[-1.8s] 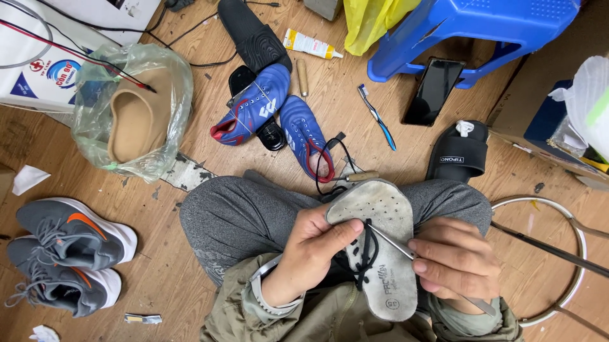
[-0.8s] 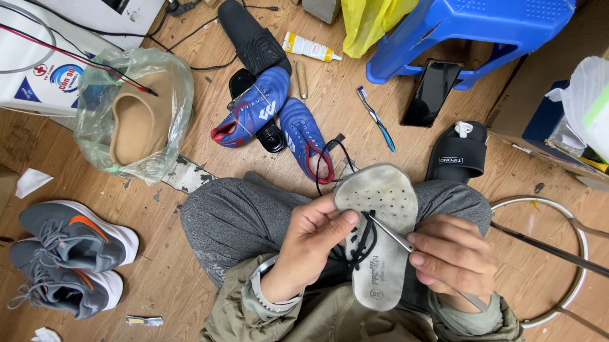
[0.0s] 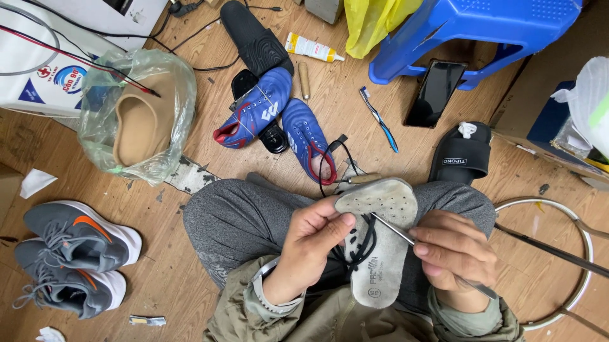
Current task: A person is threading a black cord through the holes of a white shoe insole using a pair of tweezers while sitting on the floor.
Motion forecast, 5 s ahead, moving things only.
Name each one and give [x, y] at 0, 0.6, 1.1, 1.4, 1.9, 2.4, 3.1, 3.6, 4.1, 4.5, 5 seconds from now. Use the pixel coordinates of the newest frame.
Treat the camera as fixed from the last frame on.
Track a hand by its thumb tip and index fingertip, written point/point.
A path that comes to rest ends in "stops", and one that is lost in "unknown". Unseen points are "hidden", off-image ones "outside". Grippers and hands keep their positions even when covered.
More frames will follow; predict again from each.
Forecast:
metal tweezers: [430, 254] [428, 262] [430, 263] [426, 267] [426, 267] [424, 260] [424, 260] [426, 265] stops
left hand: [351, 220]/[360, 216] [350, 221]/[364, 205] [350, 219]/[364, 204] [350, 220]/[365, 208] [349, 219]/[363, 205] [350, 220]/[361, 212] [350, 219]/[363, 207] [352, 219]/[363, 213] [351, 219]/[364, 206] [350, 219]/[363, 204] [351, 220]/[363, 212]
right hand: [424, 267]/[416, 251] [422, 278]/[418, 263] [420, 279]/[417, 261] [416, 284]/[414, 266] [414, 284]/[414, 264] [415, 277]/[412, 260] [412, 275]/[413, 259] stops

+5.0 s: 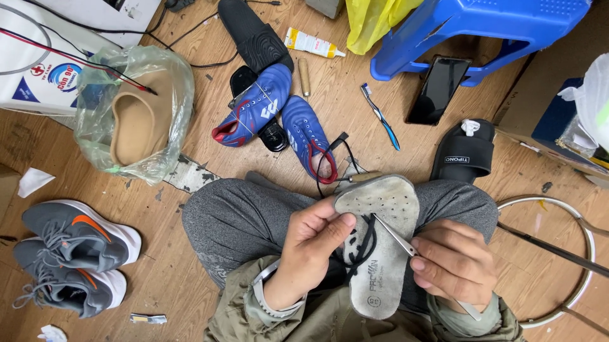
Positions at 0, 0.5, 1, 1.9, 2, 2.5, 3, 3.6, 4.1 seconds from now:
dirty white perforated insole: [378, 243] [376, 241] [378, 247] [378, 242] [379, 238] [373, 203] [352, 187] [358, 188] [361, 210]
black cord: [364, 245] [362, 244] [365, 246] [364, 244] [364, 242] [364, 213] [357, 200] [376, 208] [396, 225]
metal tweezers: [426, 266] [424, 270] [425, 264] [426, 264] [436, 267] [463, 265] [402, 257] [431, 275] [489, 199]
left hand: [351, 220]/[363, 212] [350, 219]/[362, 205] [352, 220]/[358, 223] [350, 219]/[362, 207] [350, 217]/[362, 197] [344, 208]/[333, 203] [330, 201]/[329, 195] [336, 201]/[327, 182] [343, 206]/[344, 202]
right hand: [410, 279]/[414, 264] [410, 285]/[413, 270] [414, 278]/[412, 262] [413, 275]/[415, 259] [426, 276]/[431, 260] [484, 275]/[449, 260] [385, 263]/[365, 234] [446, 246]/[415, 277] [529, 172]/[497, 190]

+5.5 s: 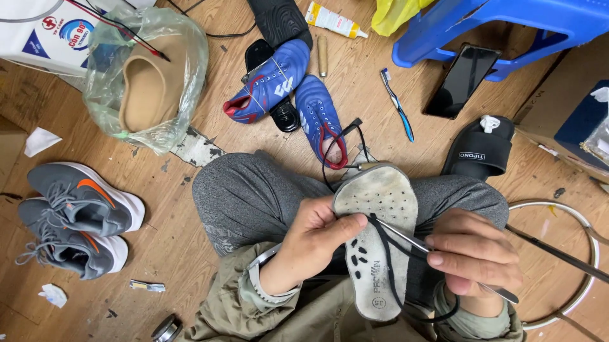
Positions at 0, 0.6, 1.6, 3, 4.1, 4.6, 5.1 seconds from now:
dirty white perforated insole: [378, 240] [380, 244] [380, 246] [383, 248] [377, 188] [381, 194] [384, 197]
black cord: [390, 266] [390, 264] [387, 265] [389, 264] [405, 191] [405, 198] [408, 200]
metal tweezers: [444, 259] [440, 255] [443, 266] [445, 266] [413, 245] stops
left hand: [361, 221]/[367, 227] [364, 220]/[375, 220] [365, 220]/[372, 224] [368, 218]/[375, 223] [342, 214]/[358, 226] [347, 222]/[361, 225] [350, 223]/[362, 226]
right hand: [454, 288]/[432, 261] [444, 280]/[427, 255] [454, 302]/[431, 268] [456, 302]/[433, 270] [418, 254]/[413, 238] [427, 259]/[419, 239] [423, 259]/[415, 238]

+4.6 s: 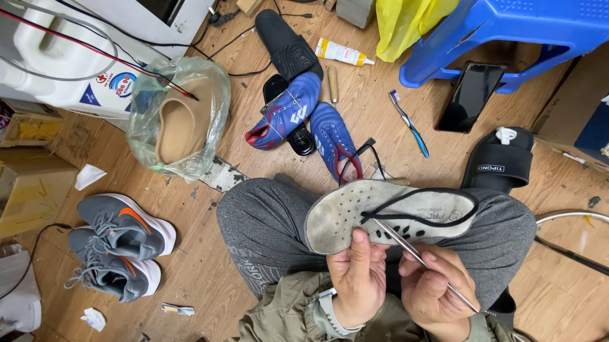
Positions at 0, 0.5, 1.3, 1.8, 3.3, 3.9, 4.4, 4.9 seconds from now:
dirty white perforated insole: [388, 213] [391, 215] [393, 214] [397, 215] [371, 229] [378, 244] [382, 253] [382, 250]
black cord: [411, 217] [414, 218] [416, 223] [417, 225] [370, 255] [371, 266] stops
metal tweezers: [424, 264] [421, 262] [418, 263] [416, 265] [454, 267] [437, 271] [439, 266] [439, 277]
left hand: [356, 241]/[370, 243] [360, 241]/[372, 244] [361, 241]/[374, 245] [363, 241]/[373, 236] [356, 217]/[362, 198] [363, 225]/[373, 215] [367, 227]/[377, 222] [368, 225]/[374, 228]
right hand: [433, 275]/[425, 255] [429, 275]/[421, 255] [424, 275]/[420, 257] [420, 274]/[420, 258] [451, 291]/[442, 267] [427, 299]/[426, 277] [429, 289]/[425, 266] [430, 307]/[427, 281]

